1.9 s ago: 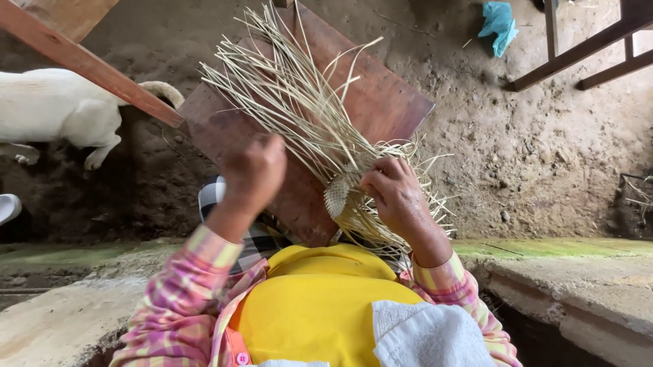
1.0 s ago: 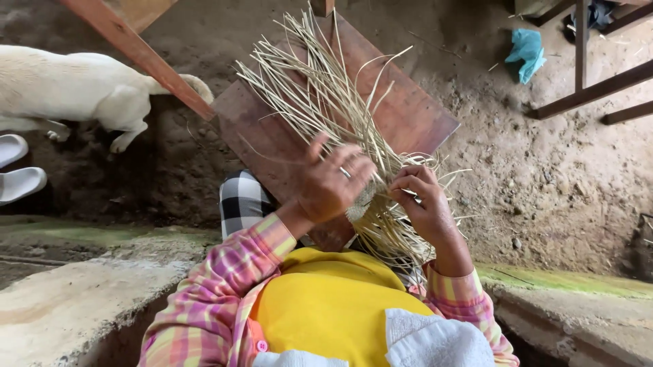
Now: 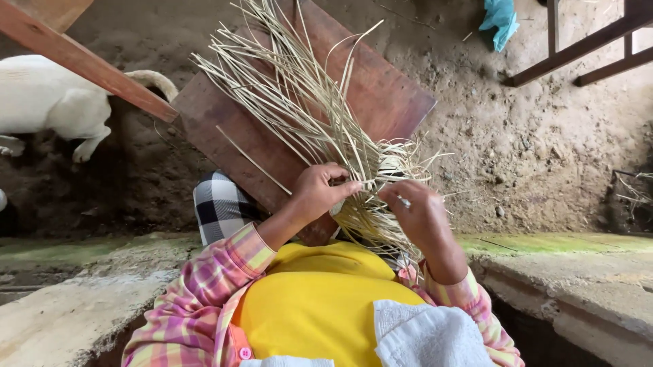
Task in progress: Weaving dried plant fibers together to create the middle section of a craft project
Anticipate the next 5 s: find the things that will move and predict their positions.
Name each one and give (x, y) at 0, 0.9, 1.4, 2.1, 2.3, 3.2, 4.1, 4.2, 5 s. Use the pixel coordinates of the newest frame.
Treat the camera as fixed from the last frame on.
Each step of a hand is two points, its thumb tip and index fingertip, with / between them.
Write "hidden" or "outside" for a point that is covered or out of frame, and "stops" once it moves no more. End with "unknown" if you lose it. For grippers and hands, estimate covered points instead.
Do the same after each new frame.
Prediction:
woven straw piece with long loose fibers: (357, 177) (364, 185) (364, 187) (366, 189) (367, 188) (354, 169) (360, 175) stops
left hand: (361, 184)/(349, 176) (363, 201)/(362, 195) (366, 205)/(364, 190) (365, 207)/(369, 204) (366, 209)/(368, 208) (348, 191)/(343, 190) (359, 190)/(357, 191) (362, 193)/(359, 193) (365, 197)/(360, 199)
right hand: (378, 195)/(379, 191) (375, 201)/(374, 208) (375, 220)/(377, 218) (368, 212)/(374, 222) (371, 225)/(379, 220) (342, 194)/(350, 195) (372, 198)/(377, 204) (359, 196)/(370, 203) (379, 192)/(380, 195)

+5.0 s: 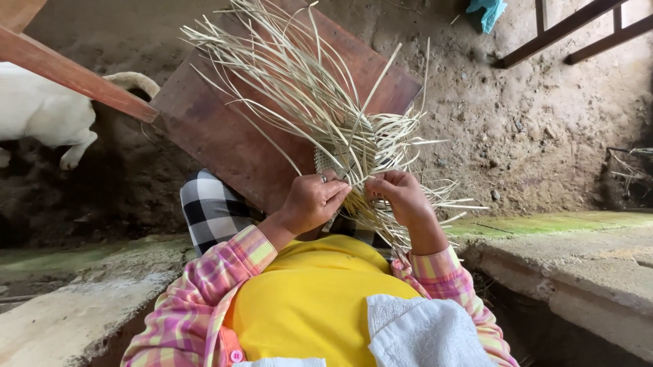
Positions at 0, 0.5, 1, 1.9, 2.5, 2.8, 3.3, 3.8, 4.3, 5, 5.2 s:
left hand: (351, 188)/(347, 190) (351, 189)/(350, 189) (349, 189)/(356, 183) (357, 184)/(354, 184) (359, 180)/(356, 182) (355, 181)/(353, 182) (350, 179)/(352, 175) (352, 185)/(353, 186) (349, 179)/(356, 174) (355, 174)/(351, 176) (357, 179)/(353, 183)
right hand: (366, 182)/(367, 185) (372, 173)/(374, 181) (372, 188)/(382, 174) (355, 180)/(358, 180) (361, 186)/(359, 189) (354, 193)/(350, 194) (362, 183)/(362, 181) (370, 189)/(362, 187) (357, 191)/(359, 187) (362, 180)/(363, 175) (349, 171)/(359, 172)

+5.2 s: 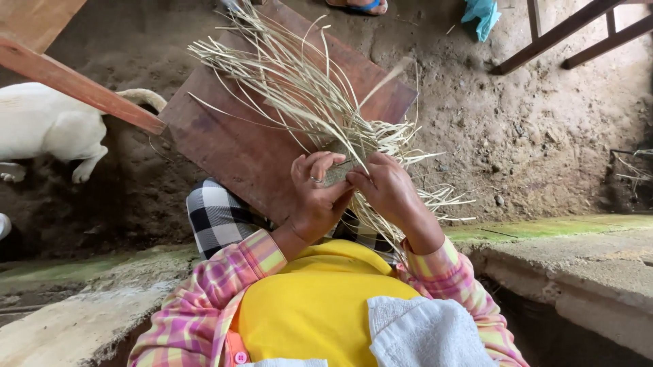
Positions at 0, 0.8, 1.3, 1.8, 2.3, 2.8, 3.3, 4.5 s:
left hand: (356, 182)/(353, 185) (346, 178)/(346, 177) (351, 178)/(352, 175) (353, 181)/(355, 177) (354, 184)/(354, 183) (352, 182)/(355, 181) (353, 181)/(354, 178) (365, 192)/(360, 191)
right hand: (348, 175)/(359, 176) (388, 178)/(393, 177) (370, 196)/(370, 190) (353, 180)/(353, 176) (354, 190)/(358, 192) (357, 184)/(360, 174) (364, 201)/(365, 197) (368, 180)/(368, 177)

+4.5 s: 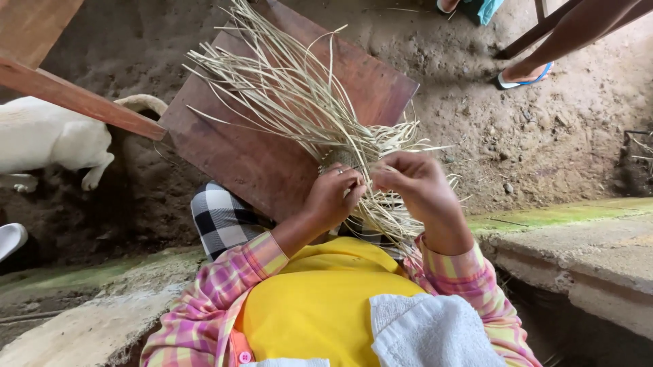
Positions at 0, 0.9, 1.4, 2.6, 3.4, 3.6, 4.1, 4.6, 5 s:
left hand: (369, 187)/(363, 187) (361, 178)/(362, 176) (364, 178)/(366, 176) (366, 182)/(369, 174) (360, 185)/(361, 170) (361, 188)/(360, 179) (361, 185)/(354, 182) (362, 175)/(363, 177) (366, 182)/(363, 187)
right hand: (370, 176)/(370, 172) (368, 212)/(371, 207) (366, 201)/(371, 197) (362, 175)/(364, 166) (358, 171)/(368, 166) (351, 164)/(354, 159) (371, 182)/(372, 183) (371, 194)/(375, 190) (368, 178)/(365, 179)

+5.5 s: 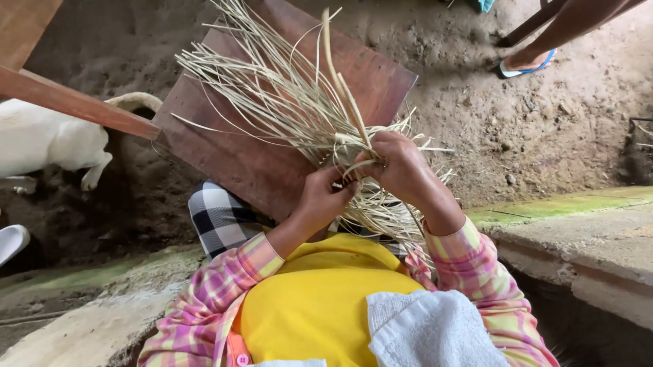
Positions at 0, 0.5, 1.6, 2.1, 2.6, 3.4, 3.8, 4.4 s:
left hand: (355, 182)/(357, 173) (352, 174)/(355, 172) (357, 177)/(354, 183) (360, 183)/(351, 183) (349, 167)/(344, 153) (345, 165)/(340, 167) (344, 153)/(338, 165) (354, 155)/(347, 158)
right hand: (360, 172)/(362, 163) (352, 177)/(372, 169) (377, 188)/(382, 182) (366, 173)/(366, 178) (354, 169)/(350, 157) (355, 154)/(355, 151) (351, 168)/(357, 167) (371, 209)/(368, 199)

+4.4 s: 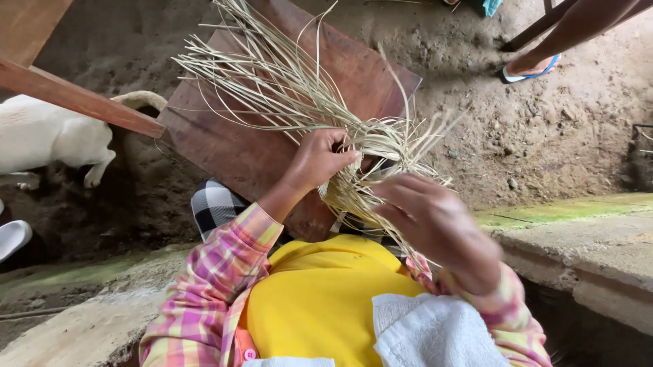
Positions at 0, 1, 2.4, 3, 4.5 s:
left hand: (358, 153)/(351, 156) (347, 152)/(335, 156) (349, 150)/(344, 163) (338, 145)/(334, 144) (355, 173)/(350, 160)
right hand: (374, 208)/(371, 198) (352, 172)/(362, 174) (348, 157)/(363, 149) (333, 171)/(347, 168) (364, 183)/(364, 177)

